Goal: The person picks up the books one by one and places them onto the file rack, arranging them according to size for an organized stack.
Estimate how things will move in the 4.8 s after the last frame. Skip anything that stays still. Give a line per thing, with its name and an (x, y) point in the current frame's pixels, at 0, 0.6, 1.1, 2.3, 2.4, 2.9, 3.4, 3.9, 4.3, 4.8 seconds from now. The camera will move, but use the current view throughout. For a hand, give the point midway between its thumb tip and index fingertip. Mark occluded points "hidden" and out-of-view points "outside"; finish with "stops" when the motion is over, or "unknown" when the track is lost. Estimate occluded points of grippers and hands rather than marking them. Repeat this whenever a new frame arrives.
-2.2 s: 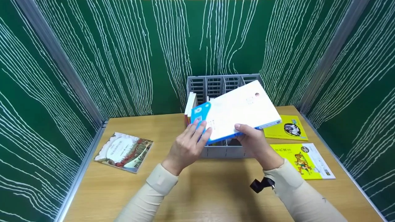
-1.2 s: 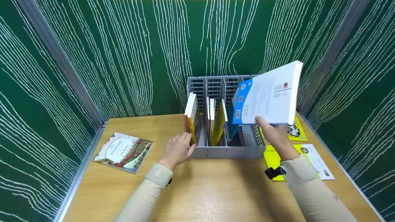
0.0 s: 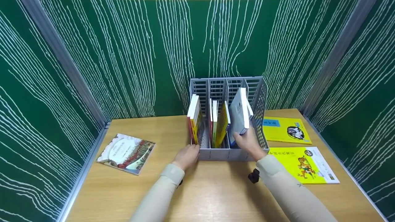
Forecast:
white book with floral cover: (127, 153) (127, 153) (127, 153) (127, 153) (127, 153) (127, 153) (126, 153) (128, 152) (144, 150) (147, 146)
left hand: (206, 150) (204, 149) (204, 149) (195, 145) (185, 146) (147, 148) (137, 159) (137, 160) (144, 156) (148, 151)
right hand: (245, 123) (242, 123) (240, 123) (247, 133) (248, 135) (247, 142) (246, 150) stops

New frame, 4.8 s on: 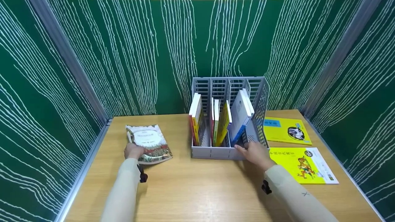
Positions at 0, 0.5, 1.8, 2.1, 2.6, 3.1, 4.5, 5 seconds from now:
white book with floral cover: (149, 144) (150, 139) (167, 101) (188, 97) (215, 108) (224, 114) (274, 94) (256, 106)
left hand: (149, 148) (151, 140) (168, 118) (181, 120) (209, 126) (220, 131) (207, 133) (208, 145)
right hand: (247, 150) (247, 148) (256, 116) (246, 118) (232, 124) (240, 121) (281, 109) (265, 120)

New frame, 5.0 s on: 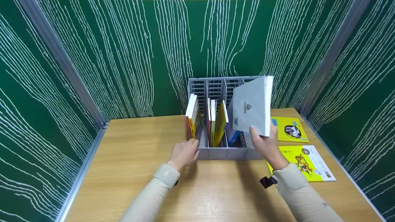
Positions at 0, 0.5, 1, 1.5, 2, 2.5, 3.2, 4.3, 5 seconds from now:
white book with floral cover: (252, 106) (242, 115) (235, 117) (232, 114) (231, 114) (236, 118) stops
yellow-green book with white band and cartoon figure: (301, 163) (301, 163) (301, 163) (301, 163) (301, 163) (301, 163) (298, 164) (296, 153) (291, 128)
right hand: (262, 119) (251, 124) (243, 127) (241, 121) (240, 126) (275, 125) (315, 158) (328, 145) (326, 109)

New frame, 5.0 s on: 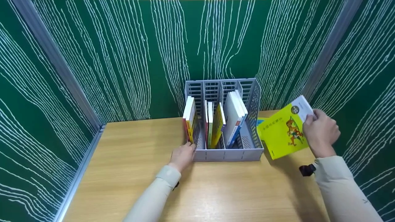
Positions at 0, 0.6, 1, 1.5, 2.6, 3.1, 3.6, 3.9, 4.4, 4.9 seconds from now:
yellow-green book with white band and cartoon figure: (287, 128) (293, 100) (274, 101) (241, 120) (228, 119) (236, 122) (246, 116) (267, 96) (266, 105) (253, 113)
left hand: (202, 149) (212, 135) (219, 125) (218, 120) (213, 116) (221, 119) (222, 115) (217, 125) (213, 145) (207, 152)
right hand: (320, 109) (335, 91) (323, 90) (286, 103) (246, 130) (240, 133) (253, 122) (275, 107) (272, 114) (259, 119)

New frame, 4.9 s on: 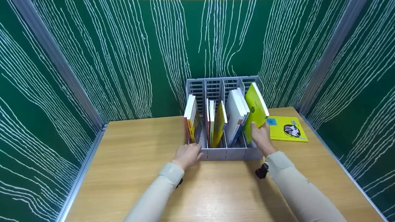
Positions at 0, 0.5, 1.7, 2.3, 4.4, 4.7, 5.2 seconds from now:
yellow-green book with white band and cartoon figure: (256, 111) (250, 114) (253, 119) stops
yellow book with blue label and black-and-white picture: (283, 128) (283, 128) (283, 128) (281, 127) (288, 143) (290, 141) (292, 145)
right hand: (262, 118) (256, 122) (278, 130) (276, 139) (282, 156) (277, 154) (282, 147)

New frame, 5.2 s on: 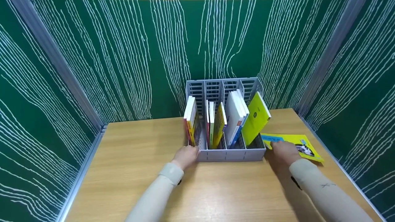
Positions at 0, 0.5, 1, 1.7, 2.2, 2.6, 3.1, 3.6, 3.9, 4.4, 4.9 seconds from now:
yellow book with blue label and black-and-white picture: (292, 146) (279, 127) (292, 119) (305, 91) (292, 87) (269, 98) (258, 102) (252, 95) (237, 79) (237, 89) (257, 120)
left hand: (206, 150) (205, 150) (205, 150) (217, 134) (239, 122) (254, 122) (252, 116) (247, 107) (239, 101) (251, 109) (265, 123)
right hand: (282, 149) (293, 130) (304, 116) (318, 97) (311, 97) (292, 104) (277, 110) (268, 117) (279, 121) (274, 139) (270, 143)

